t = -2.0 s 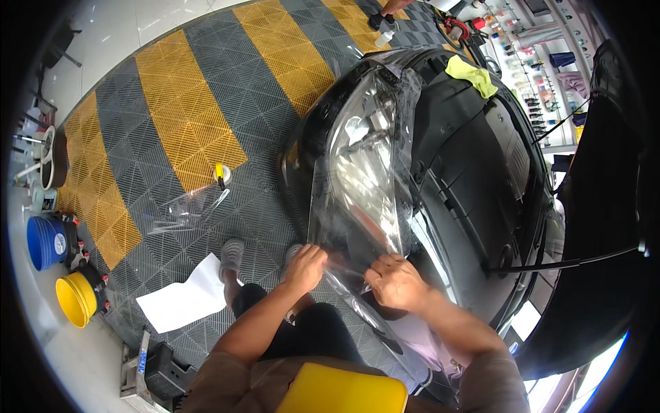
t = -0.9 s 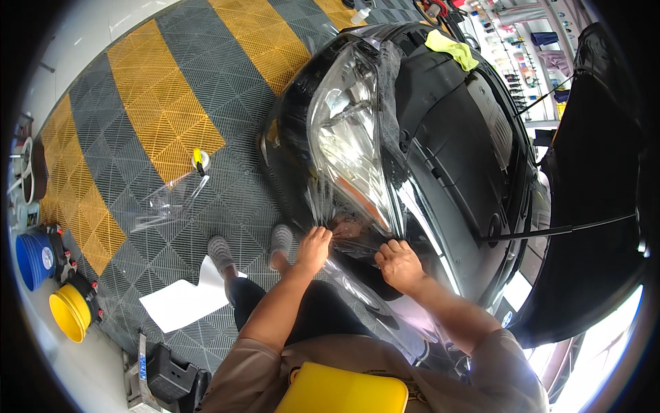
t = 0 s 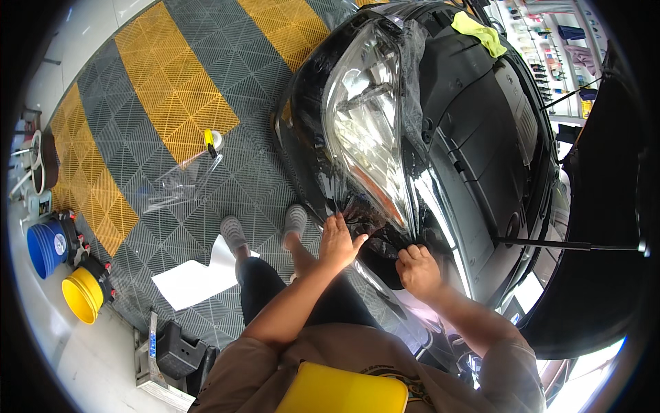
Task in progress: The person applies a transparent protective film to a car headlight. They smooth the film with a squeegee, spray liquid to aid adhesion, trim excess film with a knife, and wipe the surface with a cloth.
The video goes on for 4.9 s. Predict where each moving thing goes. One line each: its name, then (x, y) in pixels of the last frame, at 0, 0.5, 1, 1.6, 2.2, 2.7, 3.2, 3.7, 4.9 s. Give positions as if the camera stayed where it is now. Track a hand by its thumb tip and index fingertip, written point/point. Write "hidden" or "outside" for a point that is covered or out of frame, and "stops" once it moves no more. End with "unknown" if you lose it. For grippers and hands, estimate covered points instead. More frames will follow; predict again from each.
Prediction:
transparent protective film: (369, 139) (370, 138) (369, 143) (374, 142) (374, 140) (369, 146) (370, 145) (367, 133) (380, 127)
yellow squeegee: (343, 390) (343, 390) (343, 390) (343, 390) (343, 390) (343, 390) (343, 390) (343, 390) (393, 43)
left hand: (364, 235)/(338, 209) (361, 253)/(348, 218) (372, 248)/(374, 234) (350, 234)/(351, 231) (354, 245)/(354, 238) (406, 227)/(358, 202) (411, 230)/(358, 203) (408, 234)/(355, 207) (414, 236)/(363, 206)
right hand: (402, 271)/(404, 269) (400, 269)/(401, 267) (398, 265)/(390, 254) (397, 262)/(397, 258) (398, 265)/(395, 250) (397, 272)/(395, 262) (403, 272)/(399, 259) (428, 294)/(422, 239) (401, 55)/(391, 48)

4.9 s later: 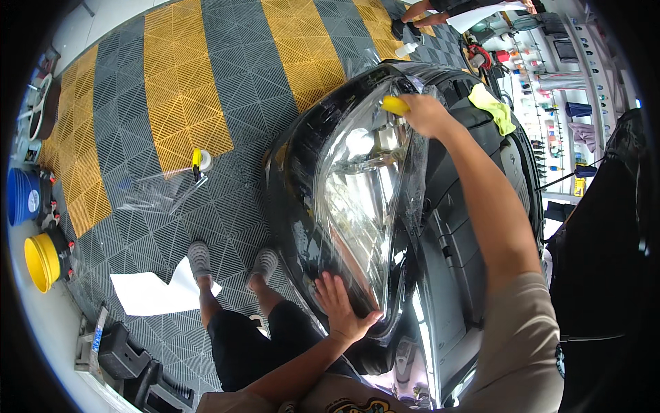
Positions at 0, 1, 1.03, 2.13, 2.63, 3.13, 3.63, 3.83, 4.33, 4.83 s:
transparent protective film: (363, 196) (357, 185) (365, 189) (376, 211) (377, 209) (376, 206) (363, 214) (355, 180) stops
yellow squeegee: (395, 105) (375, 119) (385, 111) (341, 157) (379, 158) (384, 140) (340, 185) (345, 260) (349, 249) (278, 273)
left hand: (381, 312)/(331, 275) (382, 318)/(334, 280) (384, 321)/(337, 282) (387, 314)/(341, 274) (385, 332)/(340, 293) (371, 336)/(344, 298) (358, 345)/(347, 309) (333, 346)/(326, 315) (160, 279)/(153, 266) (144, 185)/(144, 167)
right hand: (401, 119)/(391, 109) (387, 141)/(374, 132) (391, 130)/(380, 121) (342, 184)/(338, 173) (380, 186)/(369, 175) (393, 167)/(389, 158) (356, 209)/(351, 197) (353, 276)/(349, 259) (362, 270)/(358, 253) (288, 278)/(290, 273)

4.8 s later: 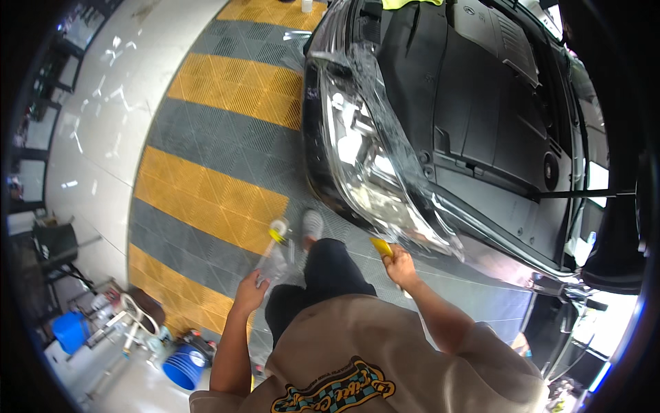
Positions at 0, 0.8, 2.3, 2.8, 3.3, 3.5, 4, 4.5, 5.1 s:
transparent protective film: (371, 160) (371, 160) (366, 151) (362, 150) (375, 150) (371, 152) stops
yellow squeegee: (383, 248) (406, 247) (351, 125) (364, 202) (365, 161) (394, 185) (360, 204) (317, 89) (332, 108)
left hand: (264, 280)/(254, 270) (163, 143)/(164, 137) (357, 67)/(376, 71) (363, 64)/(372, 66) (365, 63)/(371, 63) (366, 66)/(368, 64) (365, 68)/(370, 66) (364, 69)/(373, 71) (361, 70)/(372, 72)
right hand: (384, 257)/(383, 252) (399, 242)/(413, 241) (339, 118)/(354, 125) (353, 183)/(364, 196) (353, 158)/(373, 162) (379, 178)/(392, 185) (351, 189)/(367, 197) (311, 87)/(323, 94) (327, 106)/(339, 113)

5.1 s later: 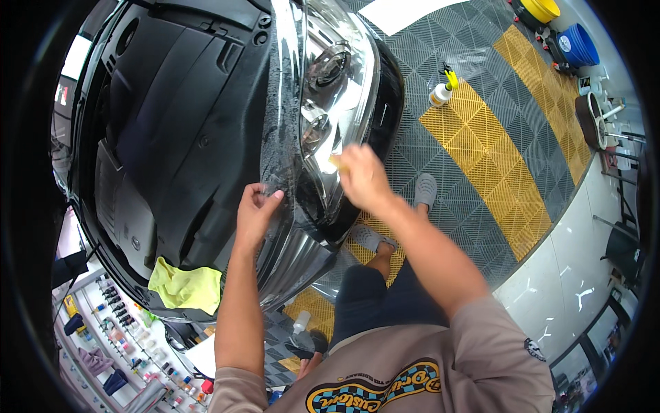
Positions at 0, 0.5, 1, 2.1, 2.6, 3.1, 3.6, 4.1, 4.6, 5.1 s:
transparent protective film: (322, 93) (322, 92) (315, 95) (322, 78) (322, 27) stops
yellow squeegee: (338, 162) (320, 194) (343, 92) (574, 99) (574, 99) outside outside stops
left hand: (280, 193)/(268, 189) (271, 192)/(264, 192) (263, 195)/(259, 197) (267, 186)/(266, 186) (274, 159)/(257, 152) (308, 49)/(295, 35) (393, 28)/(385, 25) (383, 34)/(388, 43) (387, 68)/(387, 74) (363, 24)/(363, 25)
right hand: (345, 163)/(334, 147) (335, 193)/(324, 177) (354, 110)/(350, 84) (529, 58)/(490, 16) (471, 41)/(463, 36) unknown

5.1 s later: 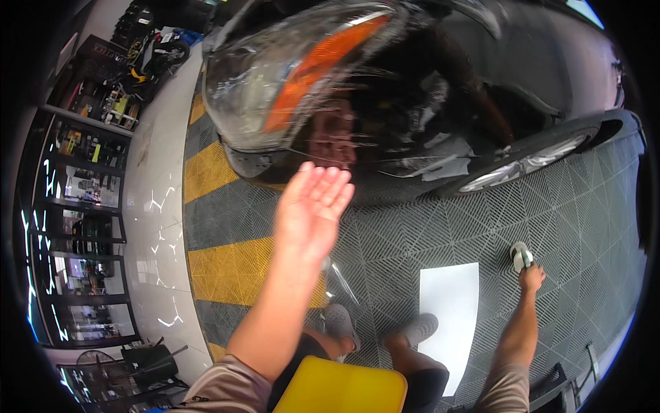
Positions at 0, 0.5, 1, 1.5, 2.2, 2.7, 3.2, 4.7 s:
transparent protective film: (304, 88) (314, 85) (311, 77) (319, 72) (324, 69) (315, 68) (292, 79) (298, 94)
spray bottle with grey trigger and black label: (521, 257) (467, 312) (385, 235) (390, 227) (422, 235) (467, 264) (445, 326) (472, 258)
left hand: (312, 162)/(326, 170) (348, 159)/(350, 160) (339, 140)/(349, 144) (347, 143)/(353, 144) (355, 137)/(359, 129) (338, 111)/(337, 99) (324, 107)/(310, 92) (386, 135)/(385, 120)
right hand: (527, 271)/(538, 263) (499, 289)/(511, 278) (389, 203)/(390, 172) (432, 174)/(415, 150) (456, 167)/(443, 145) (475, 199)/(472, 158) (490, 264)/(485, 211) (494, 220)/(502, 204)

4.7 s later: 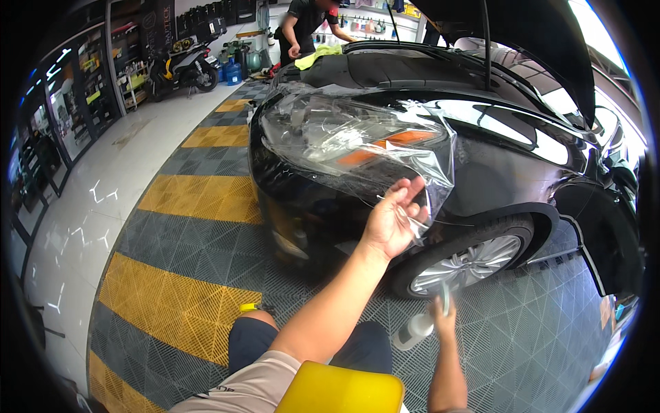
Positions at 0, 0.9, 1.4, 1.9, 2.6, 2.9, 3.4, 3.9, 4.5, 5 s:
transparent protective film: (356, 150) (367, 156) (365, 162) (353, 146) (358, 150) (355, 147) (355, 140) (357, 145) (355, 145) (358, 150)
spray bottle with grey trigger and black label: (419, 327) (412, 350) stops
left hand: (406, 188)/(409, 179) (394, 248)/(412, 256) (398, 233)/(408, 242) (440, 162)/(388, 181) (455, 149)/(404, 191) (458, 147)/(405, 183) (430, 161)/(389, 192) (420, 151)/(371, 195) (427, 148)/(374, 193) unknown
right hand: (439, 298)/(445, 289) (485, 155)/(494, 164) (480, 161)/(495, 169) (479, 156)/(492, 166) (490, 142)/(502, 142) (489, 138)/(498, 135) (457, 127)/(466, 122) (462, 126)/(475, 120) (464, 123)/(475, 119) (468, 121)/(477, 116)

